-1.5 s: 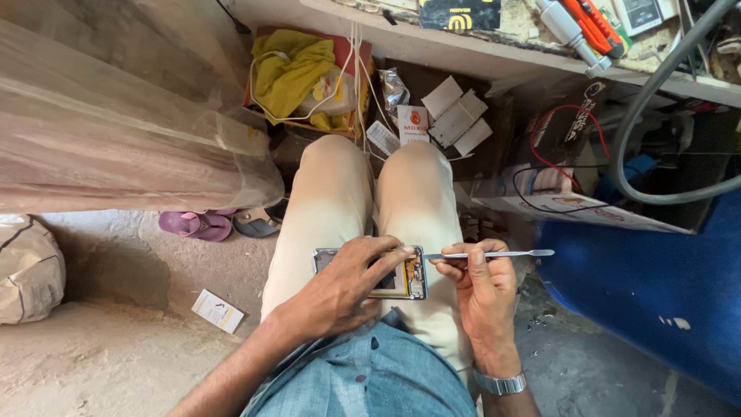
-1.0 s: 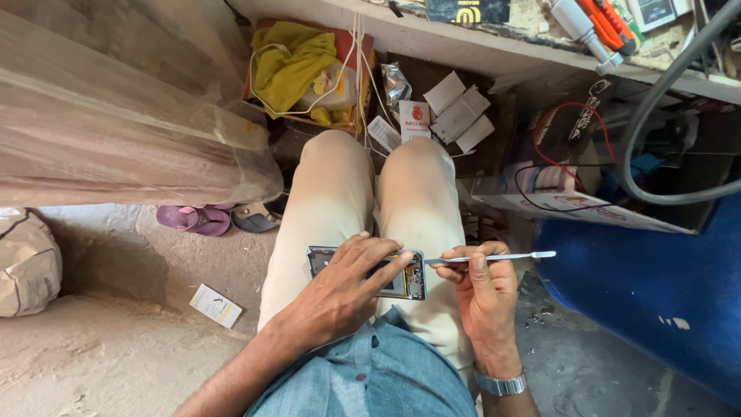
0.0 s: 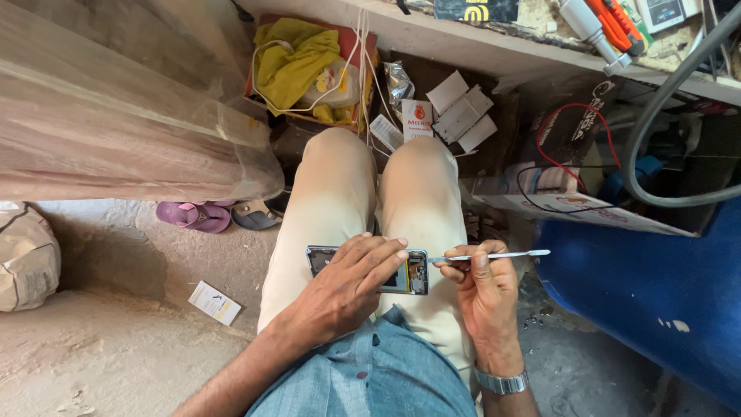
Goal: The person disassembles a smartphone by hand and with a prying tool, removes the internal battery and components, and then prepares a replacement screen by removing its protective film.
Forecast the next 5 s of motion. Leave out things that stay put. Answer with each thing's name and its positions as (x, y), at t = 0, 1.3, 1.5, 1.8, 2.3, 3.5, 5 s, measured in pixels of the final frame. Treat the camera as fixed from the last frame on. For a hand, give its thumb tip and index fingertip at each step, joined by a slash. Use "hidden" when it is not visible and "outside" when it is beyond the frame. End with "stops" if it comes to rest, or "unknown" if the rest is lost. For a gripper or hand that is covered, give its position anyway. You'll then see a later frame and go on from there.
metal prying tool: (490, 256) (509, 263) (509, 262) (500, 256) (486, 250) (506, 274) (502, 274)
left hand: (375, 286)/(405, 250) (373, 310)/(403, 259) (376, 310)/(405, 260) (377, 311)/(403, 262) (378, 313)/(405, 262) (383, 311)/(415, 257) (374, 312)/(404, 259)
right hand: (482, 253)/(476, 249) (480, 256)/(475, 250) (474, 255)/(472, 249) (473, 252)/(469, 249) (473, 246)/(466, 246) (479, 268)/(481, 262) (473, 266)/(474, 263)

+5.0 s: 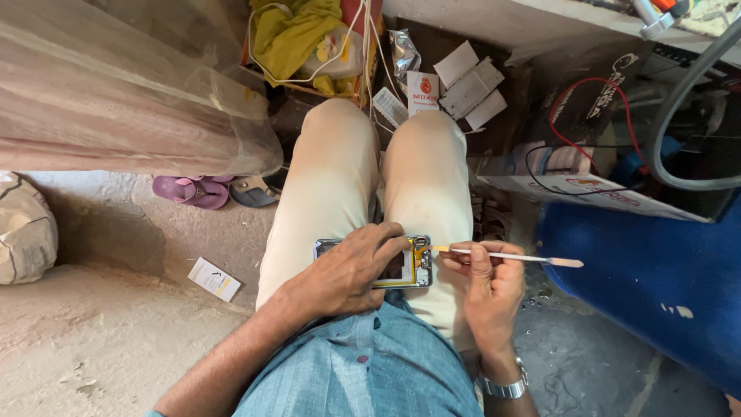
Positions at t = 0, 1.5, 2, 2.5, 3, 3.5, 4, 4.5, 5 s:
opened smartphone: (374, 262) (373, 266) (373, 267) (374, 272) (376, 272) (379, 274) (383, 273) stops
metal prying tool: (507, 256) (504, 246) (487, 240) (486, 213) (486, 211) (493, 227) (507, 284) (511, 337) (520, 249)
left hand: (376, 293)/(407, 240) (377, 297)/(412, 245) (377, 300)/(413, 250) (379, 304)/(415, 259) (377, 299)/(418, 257) (382, 282)/(426, 264) (391, 286)/(422, 252) (395, 296)/(430, 255) (389, 296)/(433, 267)
right hand: (477, 248)/(479, 245) (477, 243)/(477, 236) (449, 244)/(454, 237) (458, 228)/(454, 230) (470, 223)/(466, 224) (473, 237)/(469, 237) (468, 277)/(473, 269) (465, 298)/(474, 291) (493, 253)/(488, 253)

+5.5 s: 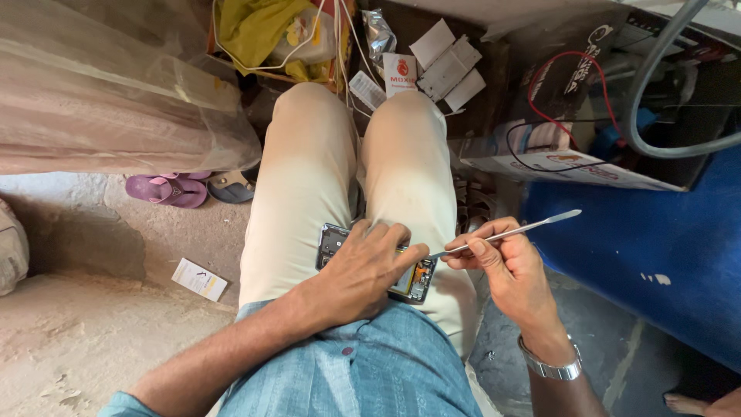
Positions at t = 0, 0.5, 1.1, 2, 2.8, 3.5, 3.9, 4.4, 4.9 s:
opened smartphone: (375, 264) (377, 264) (378, 263) (377, 244) (366, 272) (362, 291) (366, 290) stops
metal prying tool: (504, 235) (508, 245) (535, 273) (432, 239) (425, 239) (425, 268) (430, 270) stops
left hand: (384, 282)/(425, 250) (389, 278)/(426, 254) (392, 278)/(427, 255) (383, 290)/(380, 207) (377, 303)/(372, 238) (370, 324)/(384, 256) (374, 325)/(391, 259) (375, 323)/(393, 259) (373, 321)/(387, 250)
right hand: (479, 238)/(474, 239) (476, 249)/(473, 248) (499, 268)/(501, 262) (398, 274)/(405, 238) (408, 247)/(407, 242) (421, 275)/(403, 251) (425, 276)/(413, 256) (425, 275)/(418, 262) (421, 274)/(419, 261)

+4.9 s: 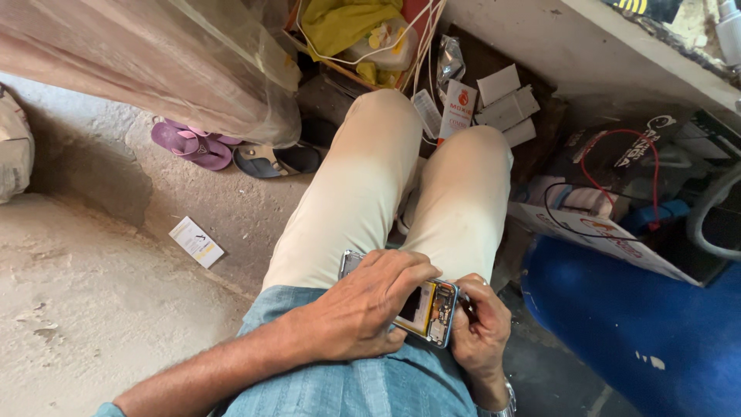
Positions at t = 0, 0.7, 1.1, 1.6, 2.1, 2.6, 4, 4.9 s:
opened smartphone: (397, 299) (405, 250) (399, 248) (391, 250) (386, 257) (374, 272) (371, 278) (380, 275)
metal prying tool: (467, 303) (465, 213) (476, 192) (478, 191) (500, 205) (525, 267) (487, 305) (531, 294)
left hand: (399, 336)/(437, 271) (380, 253)/(413, 198) (389, 224)/(420, 191) (392, 214)/(425, 205) (411, 251)/(423, 210) (401, 289)/(421, 239) (388, 273)/(431, 237) (405, 293)/(421, 268)
right hand: (452, 301)/(452, 288) (443, 231)/(446, 216) (452, 211)/(449, 203) (448, 202)/(445, 211) (474, 203)/(462, 203) (510, 261)/(498, 255) (452, 286)/(444, 278) (512, 291)/(510, 282)

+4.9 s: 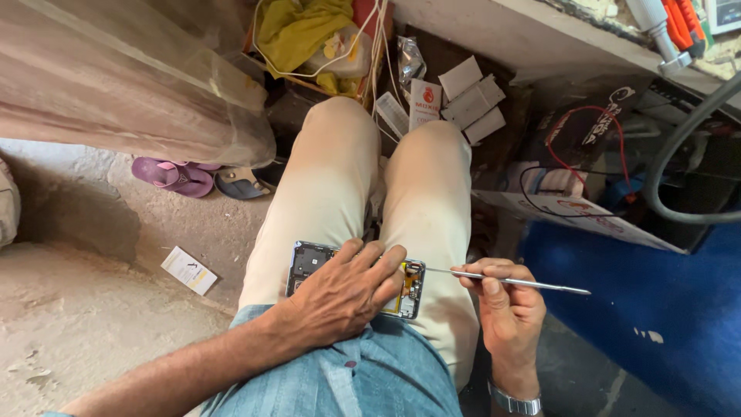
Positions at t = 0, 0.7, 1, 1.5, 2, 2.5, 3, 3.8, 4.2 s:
metal prying tool: (507, 281) (490, 312) (498, 289) (503, 277) (495, 285) (500, 279) (500, 296) (505, 280) (560, 255)
left hand: (382, 295)/(396, 269) (377, 297)/(390, 272) (376, 296)/(391, 271) (378, 298)/(392, 277) (375, 298)/(392, 272) (377, 300)/(395, 278) (379, 302)/(394, 280) (375, 300)/(392, 279) (367, 310)/(404, 273)
right hand: (488, 281)/(486, 272) (455, 292)/(455, 285) (460, 279)/(456, 270) (466, 273)/(464, 267) (456, 276)/(451, 271) (463, 275)/(459, 269) (462, 284)/(458, 275) (469, 277)/(468, 270) (516, 265)/(518, 235)

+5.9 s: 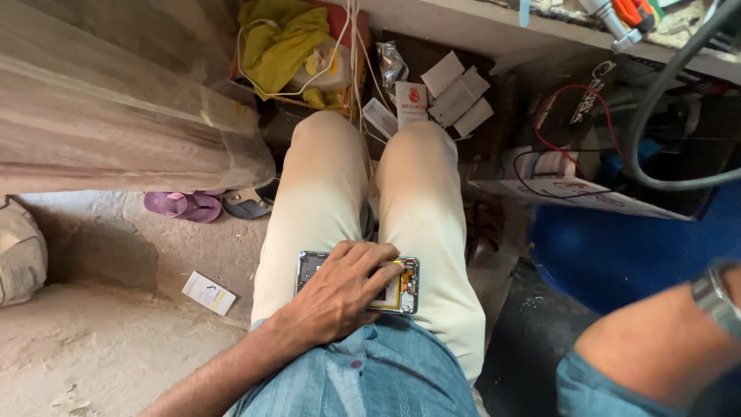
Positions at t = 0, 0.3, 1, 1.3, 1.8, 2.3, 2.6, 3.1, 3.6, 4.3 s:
metal tweezers: hidden hidden (483, 287) (475, 289) (461, 290) (470, 294) (461, 294) (449, 289) (444, 271) (444, 271)

